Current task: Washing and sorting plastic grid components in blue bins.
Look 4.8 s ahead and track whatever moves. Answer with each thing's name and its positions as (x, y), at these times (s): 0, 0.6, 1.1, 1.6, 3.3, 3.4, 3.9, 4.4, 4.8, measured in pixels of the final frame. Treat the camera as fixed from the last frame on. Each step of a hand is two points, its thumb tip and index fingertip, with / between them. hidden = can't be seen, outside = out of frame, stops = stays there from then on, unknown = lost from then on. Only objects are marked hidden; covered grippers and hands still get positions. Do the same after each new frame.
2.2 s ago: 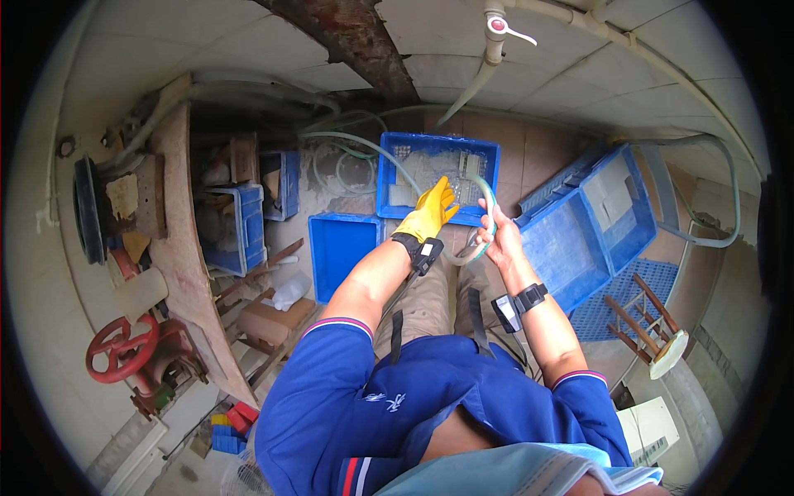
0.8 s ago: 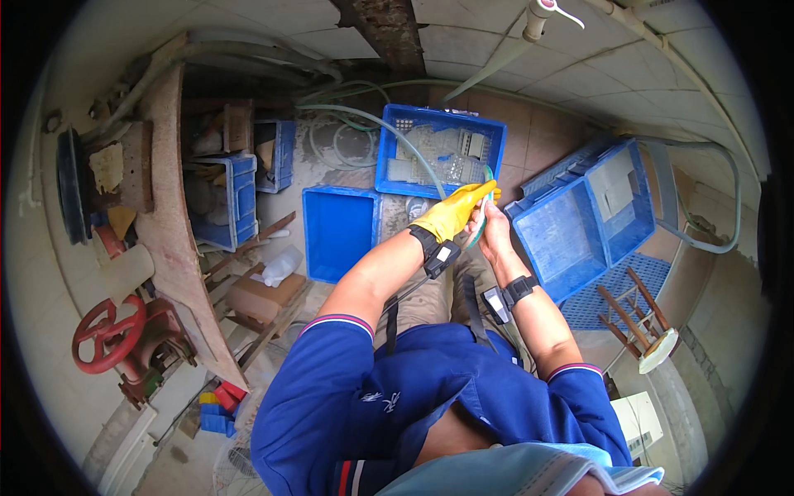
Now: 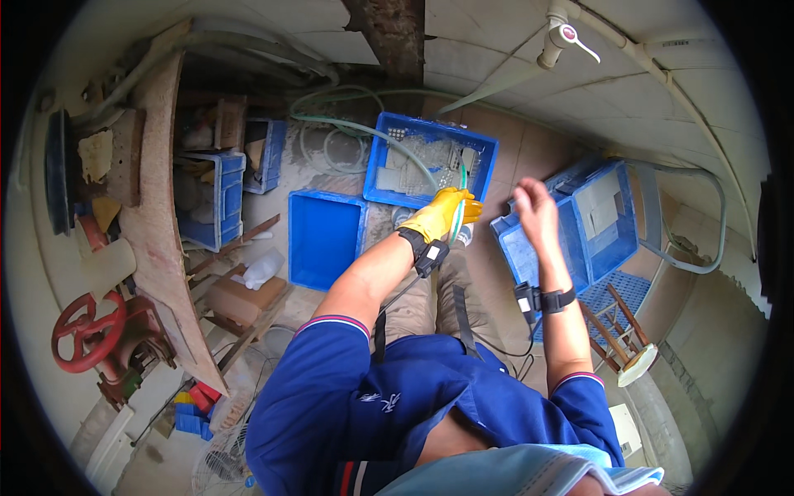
translucent green-striped hose: (459, 217) (455, 204) (413, 169) hidden hidden hidden hidden hidden hidden
yellow rubber glove: (443, 215) (439, 200) (369, 141) (314, 24) (400, 151) (399, 160) (382, 183) (436, 177) (448, 186)
left hand: (466, 191)/(475, 198) (463, 174)/(472, 180) (454, 121)/(468, 129) outside (474, 147)/(497, 115) (458, 176)/(487, 142) (418, 198)/(465, 169) (496, 218)/(516, 175) (471, 231)/(492, 192)
right hand: (517, 192)/(523, 183) (554, 74)/(558, 58) (464, 131)/(450, 106) unknown

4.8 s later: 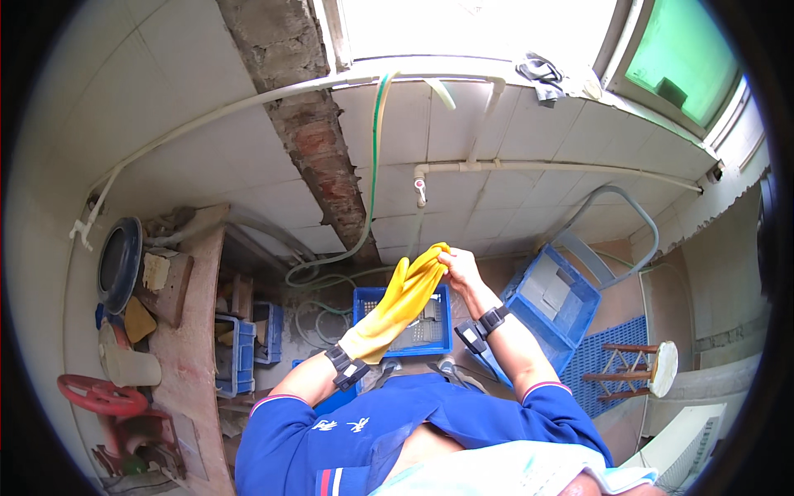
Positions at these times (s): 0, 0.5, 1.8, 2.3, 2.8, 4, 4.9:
yellow rubber glove: (399, 301) (458, 80) (439, 108) (439, 108) (439, 108) hidden hidden
left hand: (409, 304)/(417, 283) (359, 295)/(373, 280) (545, 246)/(524, 240) (529, 272)/(518, 266) (518, 229)/(519, 230) (407, 363)/(411, 369) (375, 354)/(379, 353)
right hand: (437, 252)/(435, 252) (464, 28)/(457, 36) (584, 167)/(561, 150) (622, 191)/(594, 176) (544, 255)/(529, 229) (430, 341)/(437, 342) (437, 338)/(452, 332)

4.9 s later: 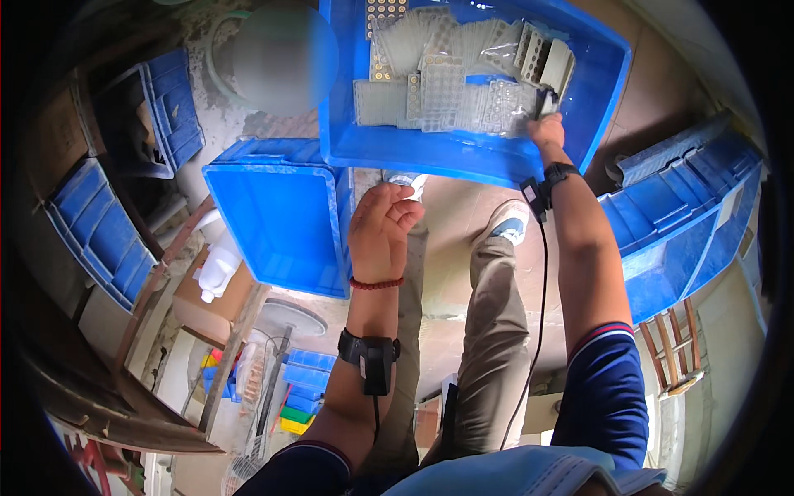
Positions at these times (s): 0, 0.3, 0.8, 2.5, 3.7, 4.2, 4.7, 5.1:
plastic grid tray with gold rings: (545, 104) (522, 137) (410, 170) hidden (392, 140) (397, 141) (415, 154) (427, 189)
clear plastic grid tray: (509, 108) (509, 108) (509, 108) (461, 78) (450, 65) stops
whitish plastic grid tray: hidden hidden hidden hidden (526, 120) (524, 134) (461, 158) (422, 185)
left hand: (381, 193)/(394, 192) (417, 183)/(418, 174) (400, 178)/(395, 158) unknown
right hand: (527, 116)/(559, 118) (526, 156)/(519, 145) (451, 174)/(442, 162) (463, 87)/(475, 96) (519, 135)/(538, 120) (523, 141)/(536, 127) (460, 168)/(462, 119) (424, 224)/(479, 142)

